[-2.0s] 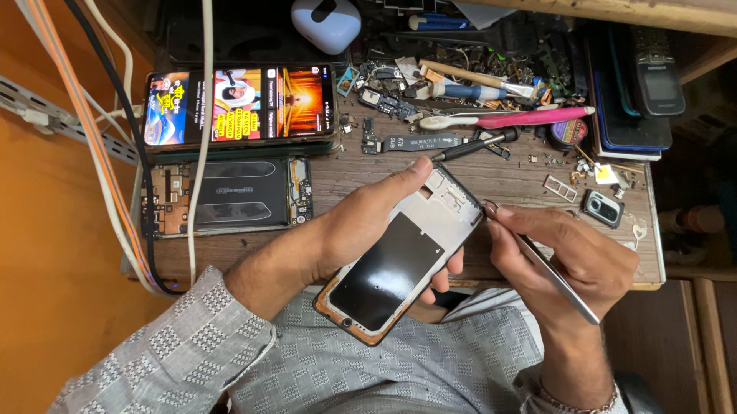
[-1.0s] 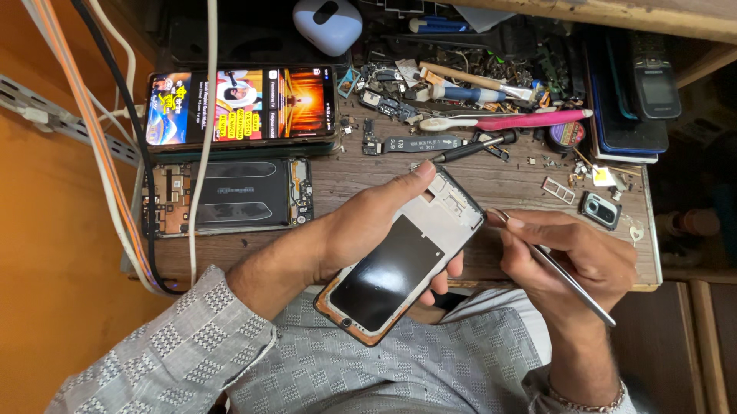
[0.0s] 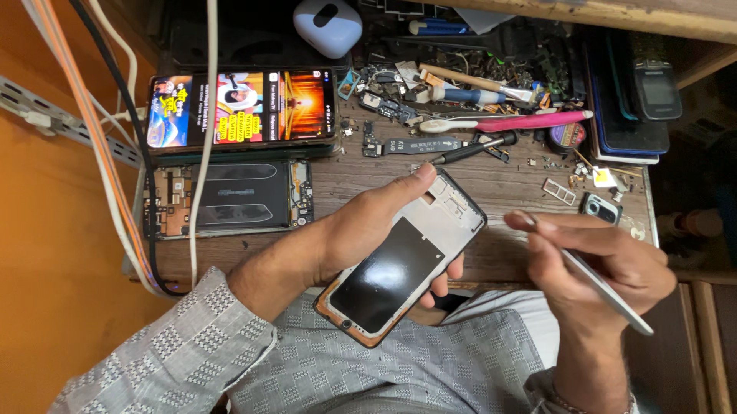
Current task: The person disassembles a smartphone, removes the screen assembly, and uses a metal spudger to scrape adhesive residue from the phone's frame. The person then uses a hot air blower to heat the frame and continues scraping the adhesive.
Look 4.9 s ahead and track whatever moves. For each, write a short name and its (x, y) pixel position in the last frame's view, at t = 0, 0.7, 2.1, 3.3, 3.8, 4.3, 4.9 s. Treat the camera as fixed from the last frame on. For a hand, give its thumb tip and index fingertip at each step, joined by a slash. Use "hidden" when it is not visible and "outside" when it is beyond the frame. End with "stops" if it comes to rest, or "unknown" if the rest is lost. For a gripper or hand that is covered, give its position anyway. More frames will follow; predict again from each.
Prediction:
silver and black phone frame: (401, 255) (401, 254) (410, 252) (427, 250) stops
metal tweezers-like spudger: (588, 274) (554, 271) (562, 244) (528, 220) (531, 216) (527, 217) (534, 221)
left hand: (425, 165)/(459, 251) (426, 164)/(460, 245) (404, 158)/(463, 220) (383, 172)/(462, 209) (383, 174)/(461, 223) (373, 171)/(458, 215) (381, 172)/(460, 222)
right hand: (533, 230)/(545, 227) (503, 236)/(518, 227) (531, 219)/(527, 200) (488, 197)/(486, 180) (487, 197)/(484, 177) (485, 203)/(485, 182) (488, 197)/(491, 175)

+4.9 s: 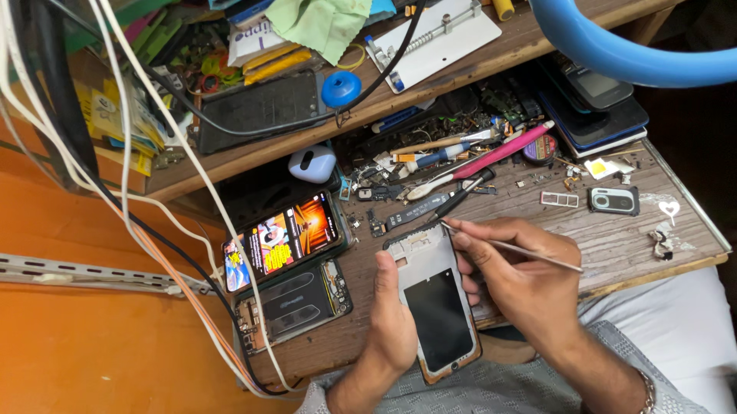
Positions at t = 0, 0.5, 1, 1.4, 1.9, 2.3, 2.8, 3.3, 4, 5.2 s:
silver and black phone frame: (433, 301) (430, 302) (425, 300) (424, 299) (419, 295) (425, 294) (423, 294) (433, 296) stops
metal tweezers-like spudger: (512, 247) (514, 246) (524, 244) (583, 286) (598, 301) (587, 281) (601, 306) (625, 287) (510, 226) (496, 245)
left hand: (372, 253)/(459, 267) (364, 253)/(456, 261) (357, 247)/(434, 222) (358, 245)/(437, 222) (358, 240)/(436, 220) (363, 238)/(441, 220) (365, 238)/(442, 220) (385, 244)/(462, 251) (399, 240)/(472, 257) (399, 242)/(470, 258)
right hand: (463, 241)/(459, 223) (469, 247)/(457, 228) (480, 246)/(479, 232) (550, 286)/(558, 261) (552, 304)/(569, 283) (548, 276)/(548, 250) (556, 305)/(576, 285) (557, 288)/(567, 265) (461, 224)/(476, 214) (446, 230)/(458, 230)

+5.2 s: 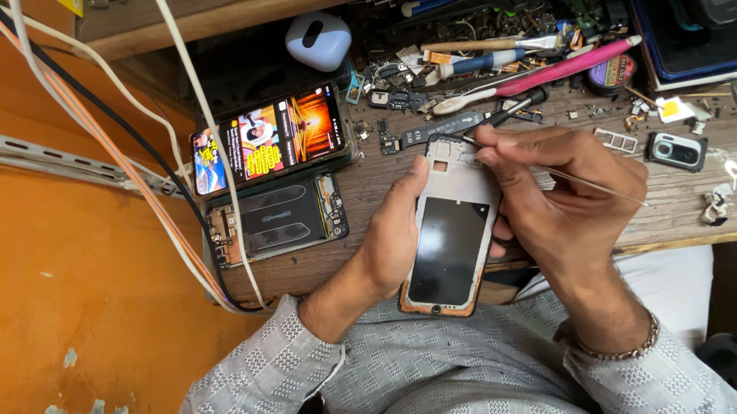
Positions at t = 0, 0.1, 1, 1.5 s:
metal tweezers-like spudger: (557, 173) (557, 174) (546, 194) (524, 204)
right hand: (493, 146)/(508, 148) (492, 146)/(506, 150) (499, 168)/(496, 155) (474, 165)/(485, 166)

